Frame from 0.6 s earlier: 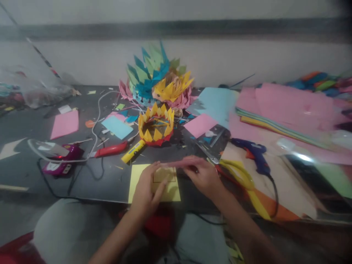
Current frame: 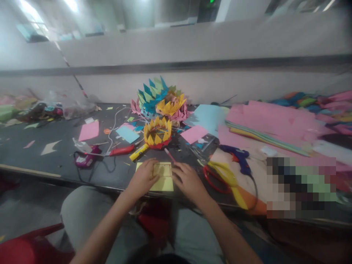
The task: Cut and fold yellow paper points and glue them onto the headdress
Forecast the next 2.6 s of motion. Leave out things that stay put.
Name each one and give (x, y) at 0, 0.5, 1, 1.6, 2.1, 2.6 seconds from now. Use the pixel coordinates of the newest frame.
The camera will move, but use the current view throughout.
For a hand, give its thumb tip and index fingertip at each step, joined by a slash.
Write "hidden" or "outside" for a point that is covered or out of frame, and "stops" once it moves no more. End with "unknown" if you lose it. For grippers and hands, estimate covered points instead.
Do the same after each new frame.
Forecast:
yellow paper with red drawn outline: (155, 177) (146, 179) (152, 170) (164, 166) (176, 177) (173, 176)
scissors with red and yellow handles: (210, 169) (210, 169) (209, 169) (210, 173) (204, 164) (204, 166)
dark red marker pen: (172, 158) (176, 150) stops
left hand: (159, 174)/(159, 163) (145, 184)/(138, 171) (147, 171)/(147, 164) (163, 171)/(163, 170) (150, 177)/(153, 168) (157, 179)/(162, 173)
right hand: (173, 176)/(170, 171) (176, 165)/(173, 161) (214, 176)/(217, 172) (193, 182)/(196, 175) (185, 177)/(182, 173) (197, 171)/(190, 171)

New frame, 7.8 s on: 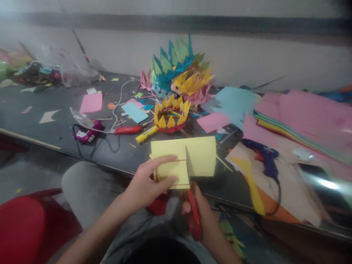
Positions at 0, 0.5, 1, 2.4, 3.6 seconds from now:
yellow paper with red drawn outline: (172, 163) (167, 164) (166, 165) (184, 181) (170, 152)
scissors with red and yellow handles: hidden hidden (187, 191) (228, 170) (206, 192)
plain yellow paper offcut: (201, 156) (196, 155) hidden (162, 158) hidden
left hand: (174, 176)/(175, 158) (170, 176)/(171, 160) (169, 179)/(171, 163) (172, 191)/(177, 191) (169, 163)/(169, 150)

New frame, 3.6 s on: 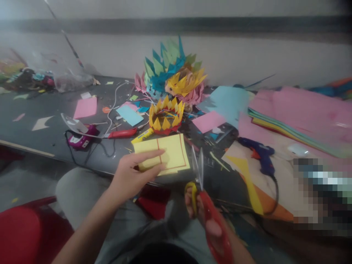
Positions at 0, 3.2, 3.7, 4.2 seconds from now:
yellow paper with red drawn outline: (163, 155) (162, 162) (164, 165) (164, 167)
scissors with red and yellow handles: (202, 194) (189, 196) stops
left hand: (162, 167)/(163, 153) (164, 175)/(166, 161) (165, 177)/(168, 164) (165, 179)/(168, 165)
right hand: (198, 198)/(187, 194) (191, 184)/(182, 206) (191, 183)/(183, 206) (191, 182)/(185, 207)

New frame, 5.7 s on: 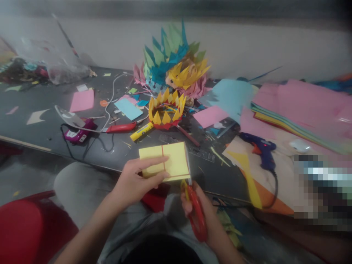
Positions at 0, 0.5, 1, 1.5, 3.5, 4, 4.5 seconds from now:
yellow paper with red drawn outline: (164, 161) (165, 161) (164, 163) (180, 192) (194, 183) (191, 189) (193, 193)
scissors with red and yellow handles: (191, 191) (190, 190) (198, 175) (206, 157) (247, 181) (247, 180) (239, 178)
left hand: (166, 174)/(167, 160) (166, 173)/(168, 160) (165, 175)/(165, 161) (170, 201)/(181, 189) (177, 193)/(189, 192) (176, 178)/(176, 168) (175, 178)/(176, 185)
right hand: (189, 180)/(186, 202) (189, 180)/(185, 193) unknown

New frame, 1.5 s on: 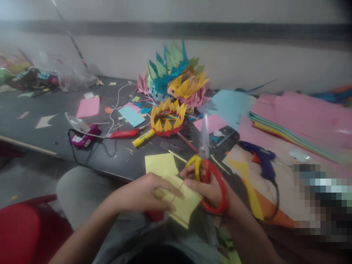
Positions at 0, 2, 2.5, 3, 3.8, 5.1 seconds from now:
yellow paper with red drawn outline: (179, 199) (194, 191) (190, 197) (192, 201) (182, 197) (189, 171)
scissors with red and yellow handles: (205, 165) (245, 190) (245, 189) (237, 187) (226, 184) (227, 175)
left hand: (170, 208)/(181, 196) (177, 200)/(189, 199) (176, 184)/(176, 174) (175, 185)/(176, 192) (178, 178)/(179, 183) (175, 167)/(166, 170)
right hand: (184, 183)/(186, 176) (208, 189)/(213, 186) (206, 187)/(207, 183) unknown

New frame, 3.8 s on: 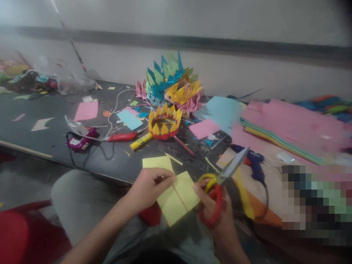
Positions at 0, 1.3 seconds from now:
yellow paper with red drawn outline: (178, 197) (185, 172)
scissors with red and yellow handles: (218, 183) (219, 175)
left hand: (174, 179)/(175, 184) (171, 169)/(163, 171)
right hand: (193, 185)/(202, 183) (196, 181)/(199, 172)

